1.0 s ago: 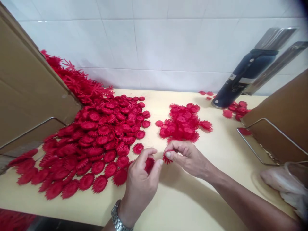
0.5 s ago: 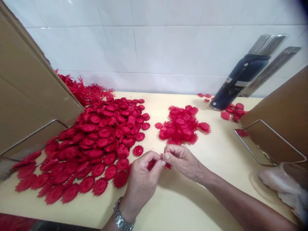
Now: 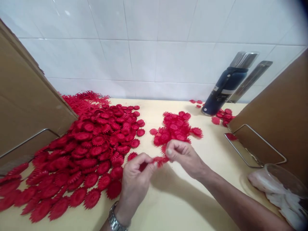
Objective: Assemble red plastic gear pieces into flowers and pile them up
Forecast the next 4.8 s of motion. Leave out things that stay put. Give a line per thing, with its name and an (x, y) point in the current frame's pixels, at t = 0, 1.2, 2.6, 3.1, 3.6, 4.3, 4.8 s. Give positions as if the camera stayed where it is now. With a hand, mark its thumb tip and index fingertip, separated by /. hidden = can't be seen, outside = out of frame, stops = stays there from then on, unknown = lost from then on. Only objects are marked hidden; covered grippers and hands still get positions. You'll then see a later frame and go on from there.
stack of red gear-shaped flower pieces: (143, 167) (159, 166) (159, 163) (164, 164) (159, 166) (154, 167) (161, 156)
red gear-shaped flower piece: hidden hidden hidden hidden (163, 164) (168, 150) hidden
left hand: (154, 162)/(152, 171) (159, 156)/(165, 156) (156, 158)/(155, 169) (163, 166)/(160, 174) (159, 162)/(156, 165) (153, 165)/(147, 162) (161, 155)/(162, 156)
right hand: (166, 151)/(171, 157) (160, 159)/(158, 161) (157, 169)/(159, 161) (166, 156)/(167, 163) (164, 157)/(168, 165) (175, 145)/(177, 150) (165, 156)/(163, 148)

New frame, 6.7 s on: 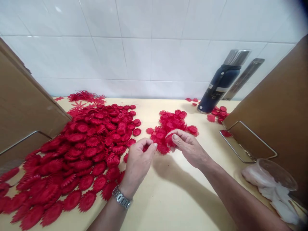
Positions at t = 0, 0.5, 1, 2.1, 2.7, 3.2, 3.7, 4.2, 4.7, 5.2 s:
stack of red gear-shaped flower pieces: (145, 148) (147, 144) hidden hidden (159, 162) (157, 160) (155, 157) (153, 155) (150, 156) (147, 157)
left hand: (158, 144)/(156, 151) (159, 141)/(157, 146) (156, 138)/(156, 134) (159, 158)/(157, 154) (156, 156)/(161, 152) (158, 146)/(162, 135) (145, 135)/(160, 124) (133, 135)/(146, 123) (125, 136)/(142, 122) (149, 150)/(151, 142)
right hand: (172, 135)/(171, 145) (169, 139)/(173, 148) (173, 129)/(171, 117) (157, 162)/(158, 163) (159, 156)/(166, 167) (155, 127)/(146, 123) unknown

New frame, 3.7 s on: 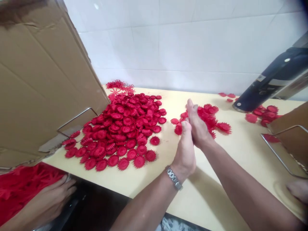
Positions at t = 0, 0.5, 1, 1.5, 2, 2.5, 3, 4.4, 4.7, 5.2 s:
stack of red gear-shaped flower pieces: (183, 141) (182, 138) (178, 139) (175, 139) (182, 140) (184, 143) (183, 147) (178, 142) stops
left hand: (178, 117)/(193, 111) (167, 116)/(177, 109) (161, 115)/(175, 107) (178, 133)/(180, 127) (178, 135)/(183, 132) (184, 140)/(188, 136) (184, 145)/(188, 142) (180, 142)/(181, 143) (180, 140)/(184, 142) (177, 139)/(180, 142)

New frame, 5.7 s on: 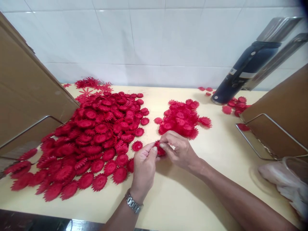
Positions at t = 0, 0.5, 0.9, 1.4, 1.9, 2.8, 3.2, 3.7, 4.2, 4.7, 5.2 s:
stack of red gear-shaped flower pieces: (160, 149) (160, 148) (162, 151) (160, 149) (161, 150) (161, 150) (160, 149) (154, 146) (153, 148) (155, 148) (158, 149)
left hand: (161, 147)/(164, 145) (159, 145)/(163, 151) (161, 146)/(166, 143) (159, 146)/(163, 149) (161, 147)/(164, 141) (159, 147)/(161, 142) (159, 147)/(162, 145) (157, 143)/(159, 146) (158, 145)/(156, 150) (157, 144)/(158, 157) (160, 147)/(163, 153)
right hand: (163, 142)/(162, 148) (178, 126)/(177, 125) (163, 143)/(164, 149) (184, 121)/(183, 119) (162, 145)/(164, 150) (179, 127)/(178, 132) (171, 134)/(170, 135) (164, 144)/(166, 151) (164, 145)/(164, 151) (159, 153)/(163, 156) (188, 121)/(189, 127)

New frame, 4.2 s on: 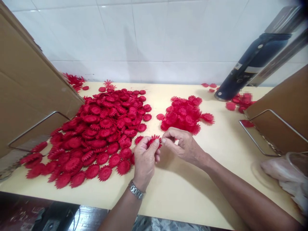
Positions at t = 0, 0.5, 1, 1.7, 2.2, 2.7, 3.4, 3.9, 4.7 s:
stack of red gear-shaped flower pieces: (155, 142) (157, 142) (160, 143) (158, 143) (160, 147) (160, 139) (162, 141) (178, 150) (182, 135)
left hand: (160, 139)/(157, 144) (159, 138)/(160, 151) (162, 141)/(164, 147) (159, 139)/(158, 149) (157, 139)/(159, 152) (157, 140)/(163, 147) (158, 139)/(161, 145) (175, 147)/(175, 148) (180, 138)/(176, 143)
right hand: (166, 139)/(166, 145) (161, 147)/(164, 150) (190, 116)/(191, 122) (178, 125)/(173, 126) (160, 149)/(166, 151) (168, 135)/(172, 139) (184, 125)/(184, 125) (183, 149)/(181, 153) (181, 140)/(192, 146)

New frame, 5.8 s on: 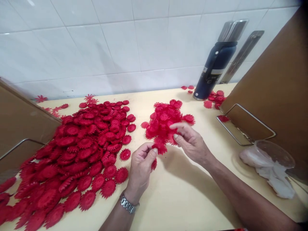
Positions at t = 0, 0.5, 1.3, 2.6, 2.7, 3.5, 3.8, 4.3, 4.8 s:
stack of red gear-shaped flower pieces: (154, 163) (156, 165) (140, 157) (150, 159) (154, 161) (156, 159) (153, 159) (154, 156) hidden
red gear-shaped flower piece: (160, 148) (163, 147) (173, 162) hidden hidden hidden hidden hidden hidden
left hand: (157, 147)/(157, 150) (159, 150)/(160, 150) (144, 141)/(143, 146) (150, 156)/(144, 148) (153, 156)/(149, 150) (157, 161)/(152, 161) (153, 162)/(147, 155) (150, 166)/(145, 152) (153, 121)/(154, 119)
right hand: (173, 135)/(171, 133) (165, 146)/(165, 149) (163, 151)/(178, 156) (155, 160)/(153, 160) (153, 161)/(153, 162) (158, 154)/(159, 159) (156, 161)/(155, 159) (161, 151)/(163, 156) (173, 109)/(171, 111)

